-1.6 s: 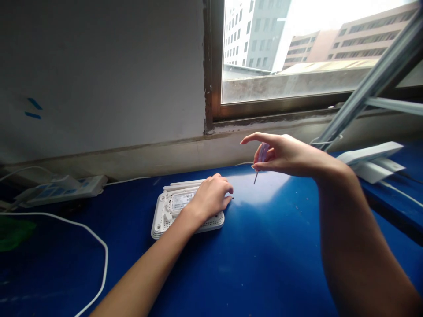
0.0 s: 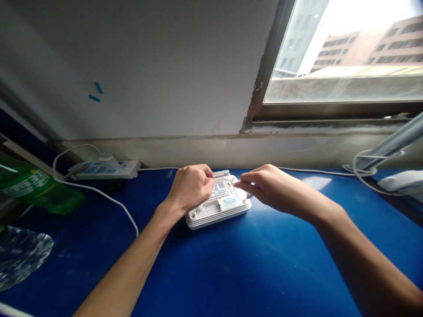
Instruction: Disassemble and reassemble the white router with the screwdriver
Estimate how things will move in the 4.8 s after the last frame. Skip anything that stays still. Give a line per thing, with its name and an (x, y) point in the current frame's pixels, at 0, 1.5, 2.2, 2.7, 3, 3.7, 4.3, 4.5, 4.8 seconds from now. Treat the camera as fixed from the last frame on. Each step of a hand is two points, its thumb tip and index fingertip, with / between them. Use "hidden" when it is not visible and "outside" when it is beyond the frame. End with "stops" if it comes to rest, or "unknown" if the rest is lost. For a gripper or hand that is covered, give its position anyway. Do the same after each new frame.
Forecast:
left hand: (210, 179)/(209, 193) (212, 223)/(226, 182) (214, 223)/(225, 184) stops
right hand: (236, 183)/(250, 196) (247, 194)/(225, 178) (236, 187)/(230, 184) (241, 188)/(226, 180) (234, 189)/(226, 182) (238, 191)/(224, 181) (239, 189)/(227, 184) (241, 192)/(226, 185) (244, 188)/(222, 172)

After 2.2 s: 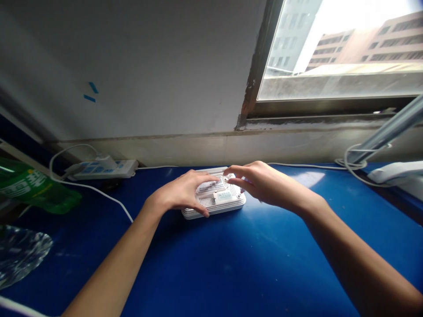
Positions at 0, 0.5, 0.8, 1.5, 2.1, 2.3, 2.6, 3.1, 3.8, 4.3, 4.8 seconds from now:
right hand: (231, 182)/(225, 179) (235, 183)/(221, 176) (228, 183)/(221, 178) (233, 186)/(219, 176) (234, 183)/(221, 180) (235, 186)/(220, 180) (238, 183)/(217, 167) (236, 182)/(222, 175) (238, 184)/(218, 170) (233, 188)/(223, 180) (233, 185)/(225, 183)

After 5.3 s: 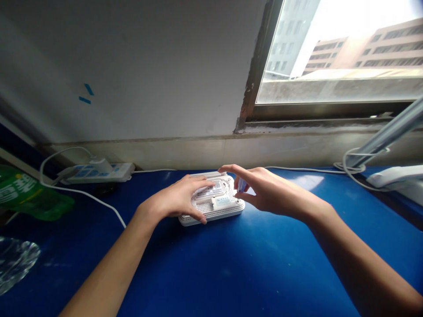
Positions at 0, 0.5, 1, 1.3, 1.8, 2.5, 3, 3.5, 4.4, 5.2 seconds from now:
small purple-handled screwdriver: (241, 187) (250, 180) (271, 168) (291, 174) (300, 171) (268, 174) (253, 175) (240, 194) (242, 196) (238, 198)
tiny black screw: hidden (238, 202) (246, 198) (257, 199) (261, 199) (252, 197) (252, 197) hidden hidden hidden
left hand: (206, 224)/(215, 183) (211, 221)/(215, 183) (242, 197)/(246, 199) (250, 199)/(257, 201) (255, 198)/(261, 200) (227, 207)/(227, 185) (214, 195)/(210, 176) (222, 236)/(223, 182) (212, 235)/(225, 184) (207, 231)/(223, 188)
right hand: (237, 196)/(219, 172) (247, 189)/(224, 159) (262, 179)/(244, 142) (284, 180)/(262, 153) (295, 178)/(272, 153) (262, 181)/(244, 154) (243, 185)/(236, 164) (230, 202)/(239, 199) (240, 196)/(210, 173) (227, 208)/(208, 187)

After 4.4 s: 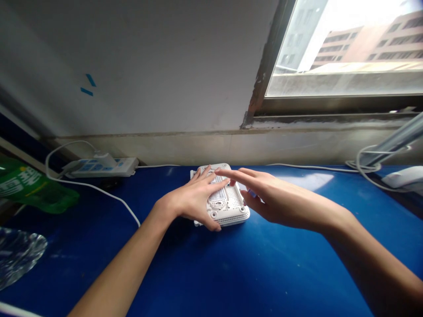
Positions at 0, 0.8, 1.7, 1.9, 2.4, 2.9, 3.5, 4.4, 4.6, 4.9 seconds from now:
left hand: (218, 233)/(231, 181) (212, 229)/(229, 186) (216, 228)/(228, 193) (216, 227)/(228, 193) (216, 227)/(228, 193) (214, 226)/(228, 194) (217, 226)/(229, 193) (212, 225)/(227, 195) (213, 227)/(227, 196) (216, 226)/(228, 197)
right hand: (249, 194)/(217, 170) (234, 207)/(215, 185) (242, 197)/(216, 181) (242, 197)/(216, 182) (237, 201)/(217, 184) (237, 197)/(222, 191) (245, 196)/(218, 180) (236, 194)/(219, 181) (247, 199)/(217, 174) (231, 200)/(223, 193)

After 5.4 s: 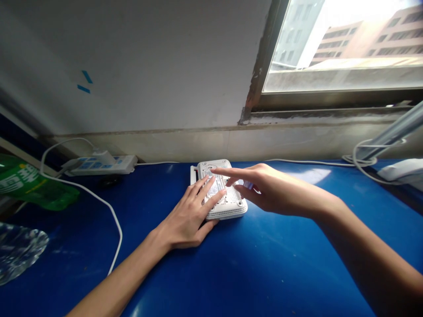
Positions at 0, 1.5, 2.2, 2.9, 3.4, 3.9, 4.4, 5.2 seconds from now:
left hand: (213, 219)/(226, 190) (213, 221)/(226, 193) (212, 220)/(225, 195) (212, 226)/(227, 202) (212, 221)/(226, 198) stops
right hand: (240, 189)/(213, 168) (243, 193)/(214, 174) (232, 191)/(221, 187) (243, 193)/(217, 180) (241, 194)/(213, 174) (234, 194)/(218, 184) (234, 190)/(222, 184) (232, 195)/(218, 185)

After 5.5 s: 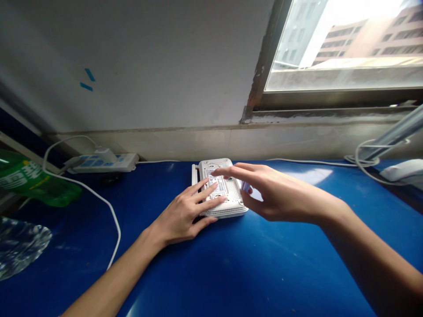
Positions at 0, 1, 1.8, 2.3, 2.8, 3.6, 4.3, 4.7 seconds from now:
right hand: (242, 191)/(213, 174) (241, 193)/(219, 177) (248, 191)/(217, 174) (244, 193)/(218, 170) (239, 190)/(224, 178) (239, 193)/(224, 183) (244, 189)/(222, 180) (244, 190)/(219, 180)

